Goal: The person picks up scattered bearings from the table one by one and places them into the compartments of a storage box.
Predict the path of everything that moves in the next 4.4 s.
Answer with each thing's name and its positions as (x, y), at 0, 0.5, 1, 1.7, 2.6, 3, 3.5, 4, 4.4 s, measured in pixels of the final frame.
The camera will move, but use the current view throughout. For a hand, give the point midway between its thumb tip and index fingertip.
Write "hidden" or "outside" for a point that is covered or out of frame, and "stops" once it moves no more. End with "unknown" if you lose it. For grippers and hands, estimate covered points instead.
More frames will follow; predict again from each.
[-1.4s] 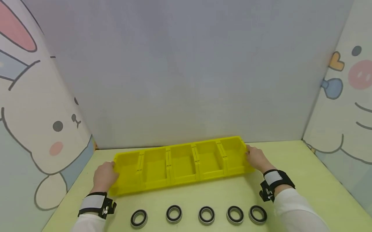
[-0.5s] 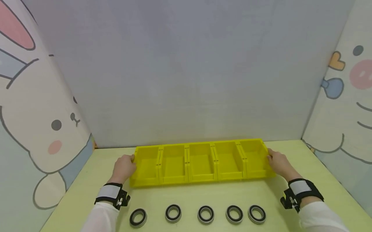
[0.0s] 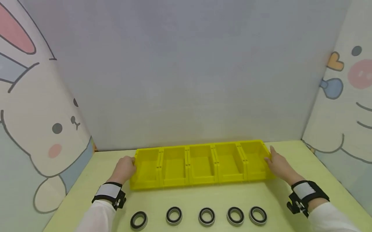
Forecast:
black and silver ball bearing: (258, 216) (258, 216) hidden hidden (252, 151) (249, 154) (249, 157) stops
right hand: (255, 148) (239, 174) (233, 209) unknown

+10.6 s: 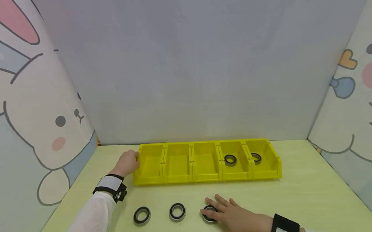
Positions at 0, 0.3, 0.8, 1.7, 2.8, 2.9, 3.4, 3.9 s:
black and silver ball bearing: (210, 214) (210, 215) (209, 215) (205, 161) (202, 162) (202, 163) stops
right hand: (201, 212) (200, 209) (200, 208) (195, 159) (195, 160) (195, 161) (195, 162) (190, 142)

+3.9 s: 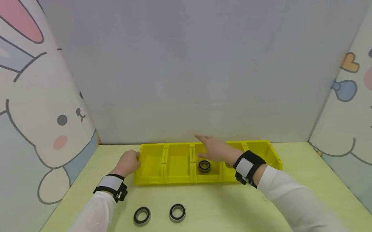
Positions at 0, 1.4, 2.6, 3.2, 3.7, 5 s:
black and silver ball bearing: (177, 213) (177, 213) (173, 210) (174, 170) (178, 162) (175, 168)
right hand: (191, 143) (167, 211) (172, 207) (167, 169) (171, 158) (173, 165)

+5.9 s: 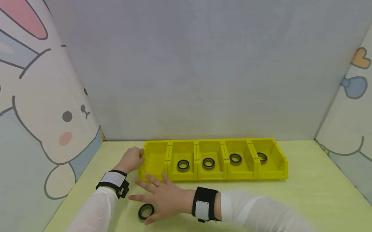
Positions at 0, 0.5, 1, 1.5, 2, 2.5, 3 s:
black and silver ball bearing: (146, 212) (146, 212) (143, 213) (146, 197) (152, 158) (149, 165) hidden
right hand: (139, 199) (142, 213) (143, 210) (147, 196) (150, 162) stops

